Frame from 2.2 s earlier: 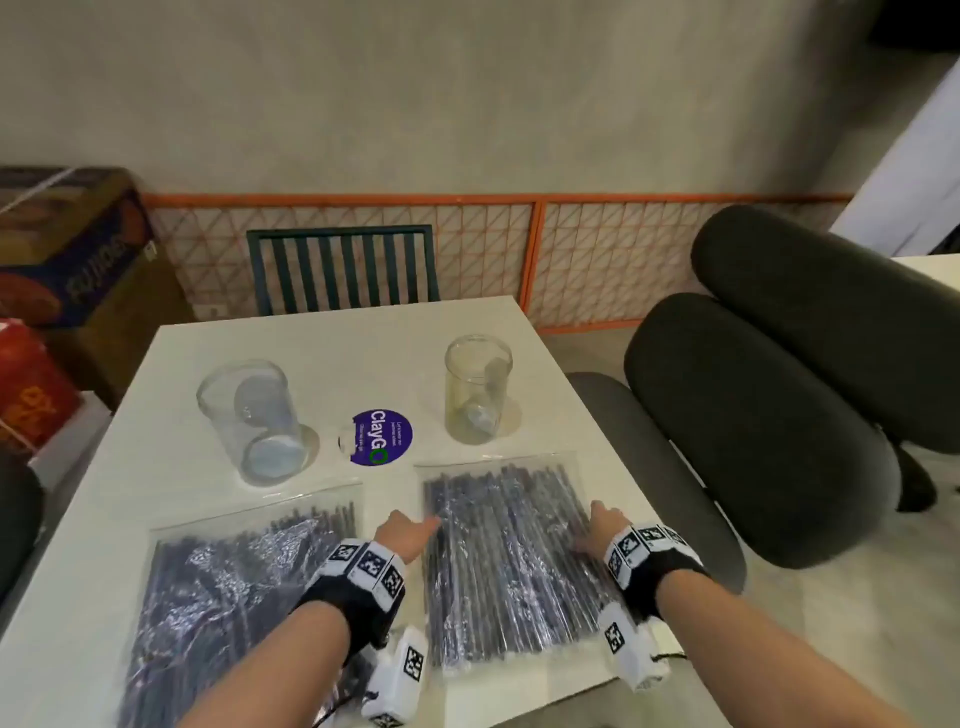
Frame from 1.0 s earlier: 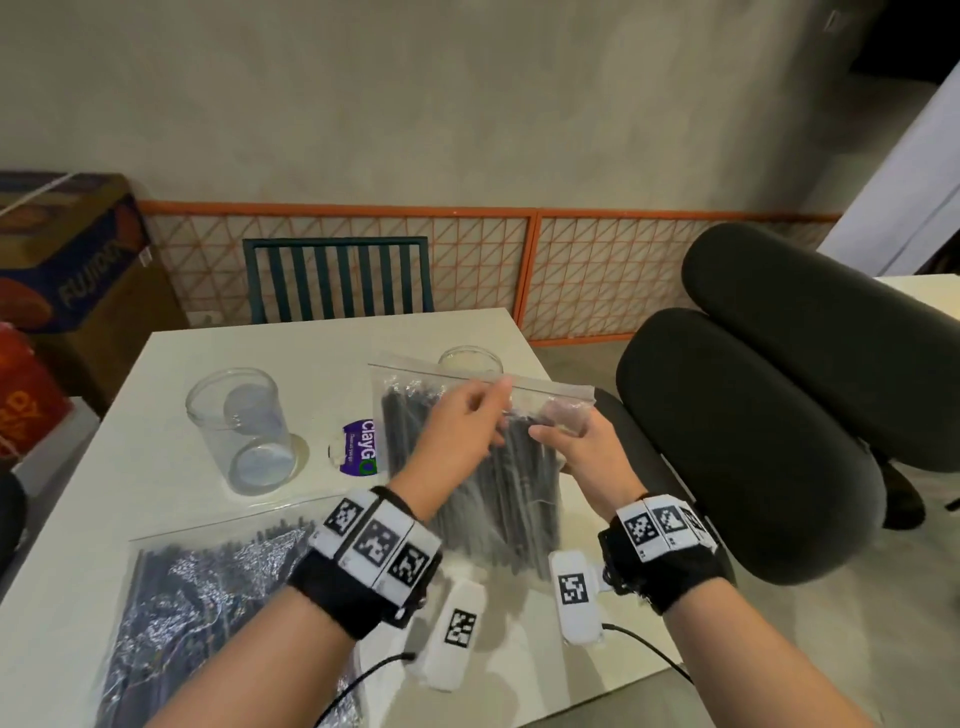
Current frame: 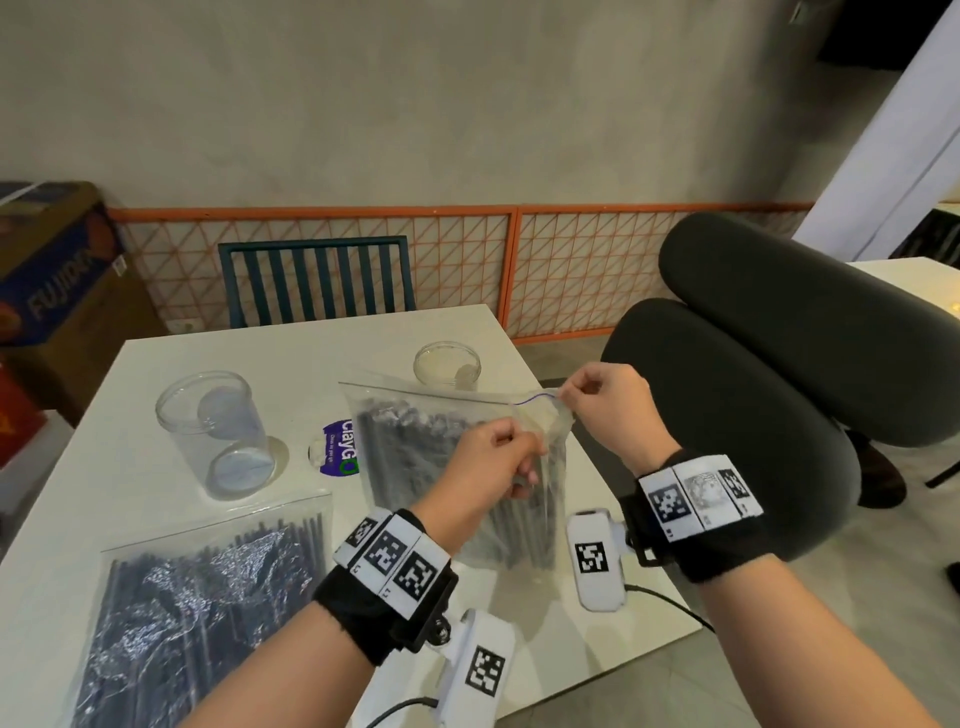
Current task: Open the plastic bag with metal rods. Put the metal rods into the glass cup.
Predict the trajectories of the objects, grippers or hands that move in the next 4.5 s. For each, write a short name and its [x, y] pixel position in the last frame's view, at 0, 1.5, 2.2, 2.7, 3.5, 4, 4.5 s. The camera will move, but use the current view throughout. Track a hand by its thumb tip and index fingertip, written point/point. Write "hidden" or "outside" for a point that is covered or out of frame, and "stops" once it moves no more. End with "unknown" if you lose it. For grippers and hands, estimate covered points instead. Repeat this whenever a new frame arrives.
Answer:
clear zip plastic bag: [458, 473] [466, 472] [468, 486] [466, 484] [467, 470] [479, 480] [470, 491]
bundle of dark metal rods: [458, 480] [470, 481] [469, 489] [471, 483] [470, 460] [473, 489] [467, 472]
left hand: [540, 438]/[540, 451] [462, 400]/[478, 416] [397, 424]/[396, 417] [393, 426]/[421, 414] [416, 448]/[424, 449] [414, 422]/[424, 445] [403, 490]/[418, 476]
right hand: [564, 383]/[561, 395] [464, 379]/[458, 375] [488, 370]/[479, 378] [492, 384]/[514, 364] [516, 473]/[497, 469] [529, 428]/[525, 442] [503, 473]/[504, 471]

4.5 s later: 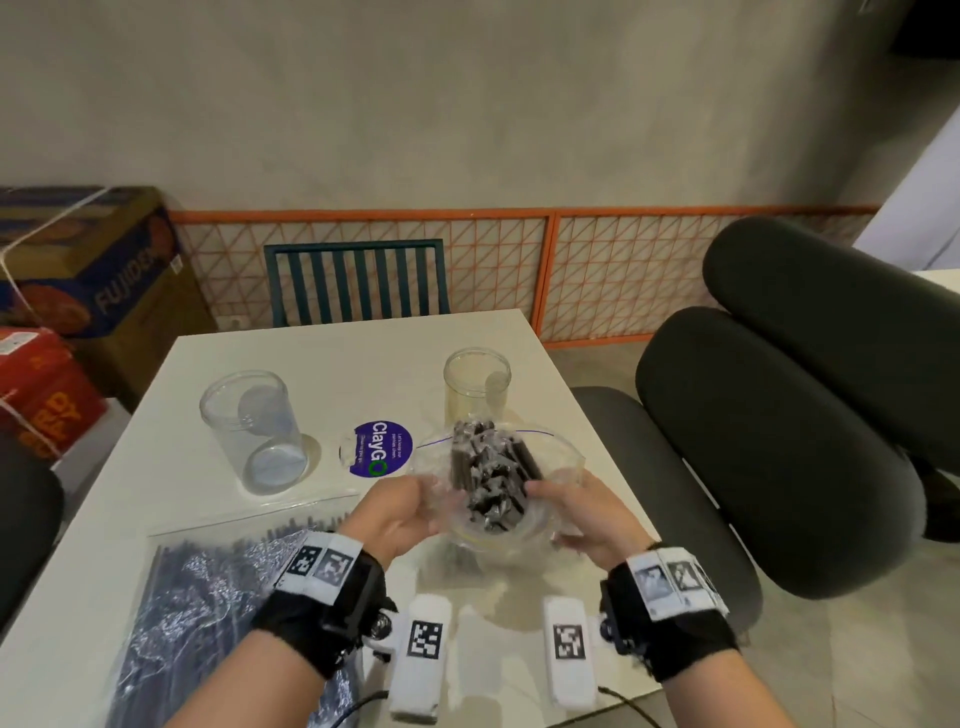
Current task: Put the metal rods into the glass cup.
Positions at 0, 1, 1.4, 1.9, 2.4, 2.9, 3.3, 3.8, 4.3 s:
clear zip plastic bag: [495, 503] [506, 528] [494, 330] [504, 212] [485, 260] [495, 267] [494, 294] [482, 277] [483, 210]
bundle of dark metal rods: [492, 483] [495, 492] [488, 424] [493, 250] [483, 286] [490, 290] [487, 315] [478, 367] [478, 367]
left hand: [428, 497]/[444, 483] [441, 510]/[467, 530] [481, 354]/[502, 376] [486, 260]/[454, 213] [466, 294]/[442, 259] [473, 290]/[450, 256] [480, 324]/[456, 285] [458, 278]/[421, 256] [454, 205]/[459, 212]
right hand: [528, 487]/[530, 484] [564, 467]/[542, 488] [504, 326]/[505, 308] [497, 265]/[504, 238] [482, 299]/[509, 246] [489, 303]/[512, 262] [490, 333]/[509, 287] [487, 324]/[507, 279] [553, 234]/[548, 221]

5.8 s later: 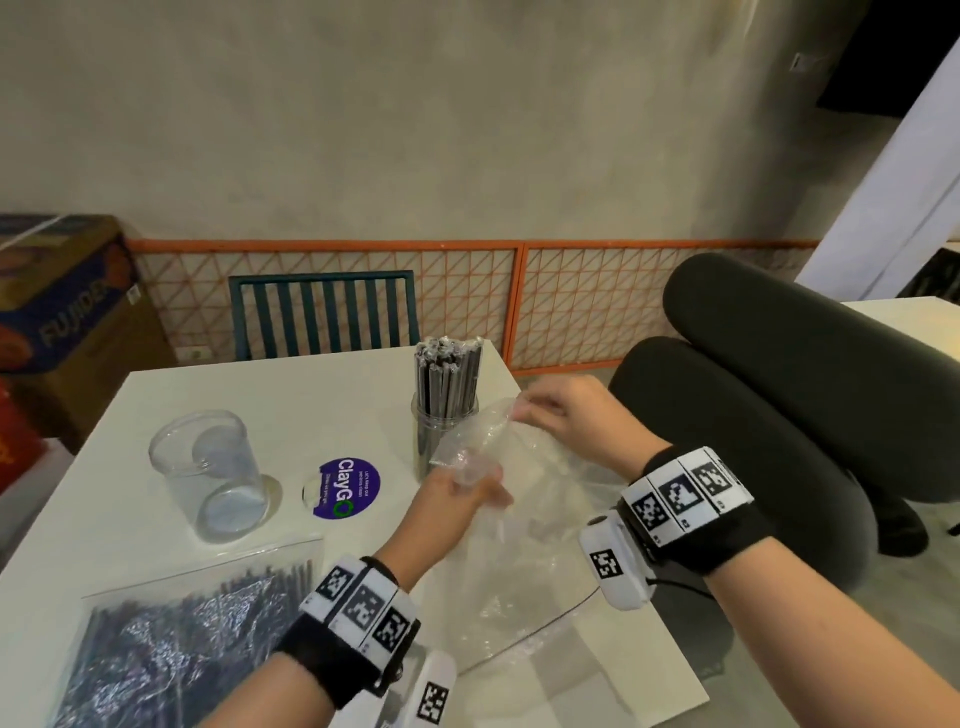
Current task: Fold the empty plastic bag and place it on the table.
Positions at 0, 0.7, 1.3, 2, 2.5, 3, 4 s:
clear zip plastic bag: [518, 533] [489, 500] [527, 495] [499, 615] [471, 615] [463, 617] [345, 708]
clear zip plastic bag: [187, 645] [187, 645] [187, 645] [187, 645] [187, 645] [187, 645] [186, 715]
bundle of dark metal rods: [183, 653] [183, 653] [183, 653] [183, 653] [183, 653] [183, 653] [187, 722]
left hand: [512, 473]/[507, 488] [412, 402]/[432, 421] [417, 509]/[423, 528] [401, 584]/[392, 631] [415, 675]/[430, 556] [443, 642]/[443, 531] [123, 682]/[24, 716]
right hand: [508, 409]/[512, 410] [551, 547]/[579, 563] [592, 476]/[580, 499] [569, 581]/[593, 582] [525, 678]/[498, 559] [497, 606]/[501, 544] [280, 630]/[322, 574]

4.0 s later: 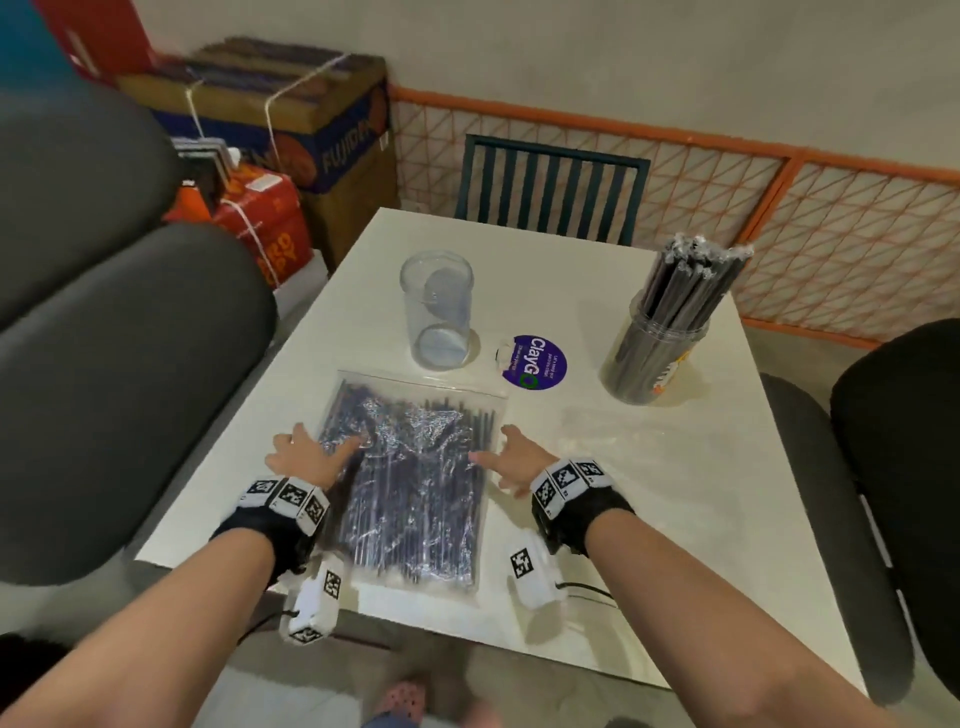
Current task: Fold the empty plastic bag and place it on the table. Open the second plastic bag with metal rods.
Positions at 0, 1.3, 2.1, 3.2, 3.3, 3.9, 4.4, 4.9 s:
clear zip plastic bag: [413, 480] [200, 353] [202, 392] [280, 378] [302, 379] [294, 372] [304, 374] [333, 375]
bundle of dark metal rods: [413, 485] [184, 360] [174, 401] [260, 394] [286, 395] [287, 388] [296, 390] [328, 382]
left hand: [359, 438]/[302, 430] [425, 305]/[422, 348] [453, 342]/[456, 346] [435, 326]/[448, 329] [438, 341]/[450, 346] [398, 307]/[414, 317] [378, 286]/[388, 310] [358, 326]/[360, 335]
right hand: [467, 454]/[503, 428] [423, 397]/[421, 360] [472, 321]/[472, 345] [473, 289]/[471, 295] [496, 289]/[489, 294] [452, 290]/[444, 297] [415, 294]/[411, 307] [481, 283]/[472, 294]

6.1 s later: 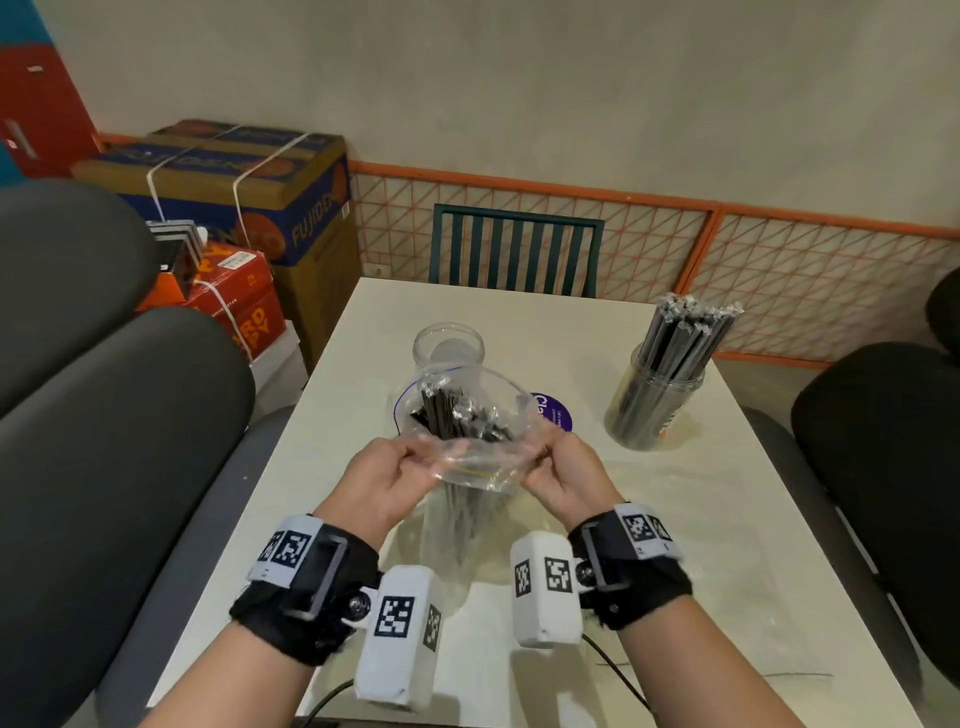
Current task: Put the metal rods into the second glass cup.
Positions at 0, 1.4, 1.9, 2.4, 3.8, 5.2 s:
clear zip plastic bag: [468, 458] [460, 469] [464, 475] [490, 438] [452, 229] [457, 205]
bundle of dark metal rods: [465, 458] [456, 462] [455, 459] [486, 443] [454, 259] [451, 349]
left hand: [433, 452]/[423, 430] [422, 454]/[441, 468] [426, 451]/[418, 451] [446, 402]/[466, 416] [452, 263]/[440, 253] [459, 213]/[435, 195]
right hand: [516, 433]/[500, 405] [514, 440]/[518, 455] [477, 436]/[481, 467] [515, 401]/[503, 416] [464, 277]/[466, 256] [496, 203]/[491, 164]

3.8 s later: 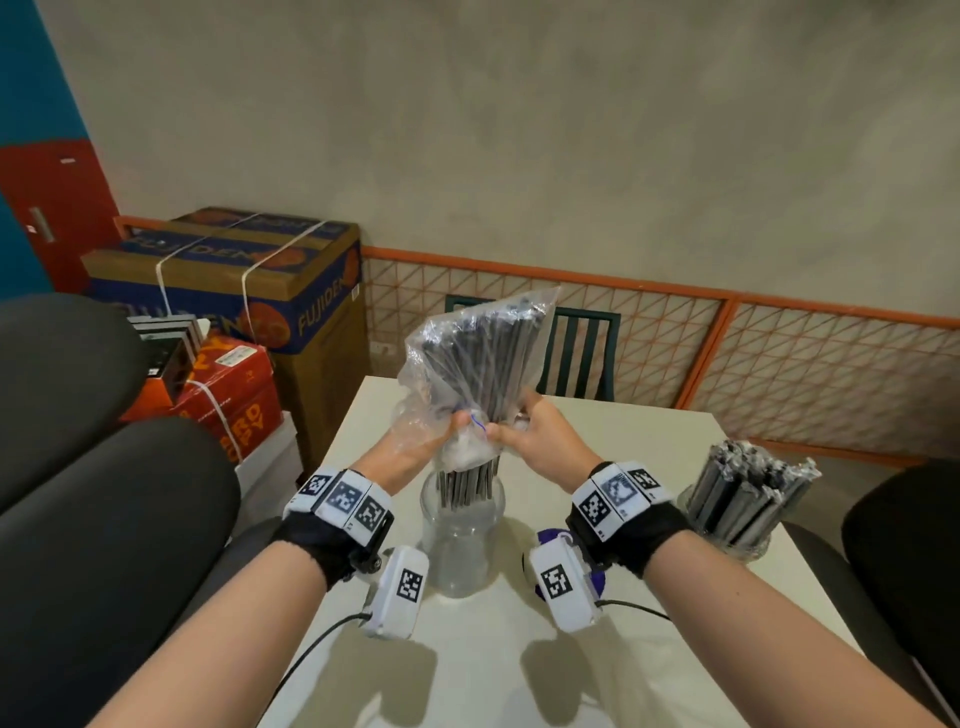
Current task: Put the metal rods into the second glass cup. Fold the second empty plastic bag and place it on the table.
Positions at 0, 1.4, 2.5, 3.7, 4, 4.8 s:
clear zip plastic bag: [473, 372] [480, 351] [688, 555] outside outside [853, 670]
bundle of dark metal rods: [473, 402] [469, 505] stops
left hand: [471, 414]/[458, 406] [484, 369]/[454, 334] [597, 573]/[616, 538] [859, 694]/[847, 691] [839, 647]/[857, 693] [759, 560]/[783, 575]
right hand: [485, 427]/[487, 397] [526, 352]/[520, 305] [774, 574]/[810, 509] outside outside outside

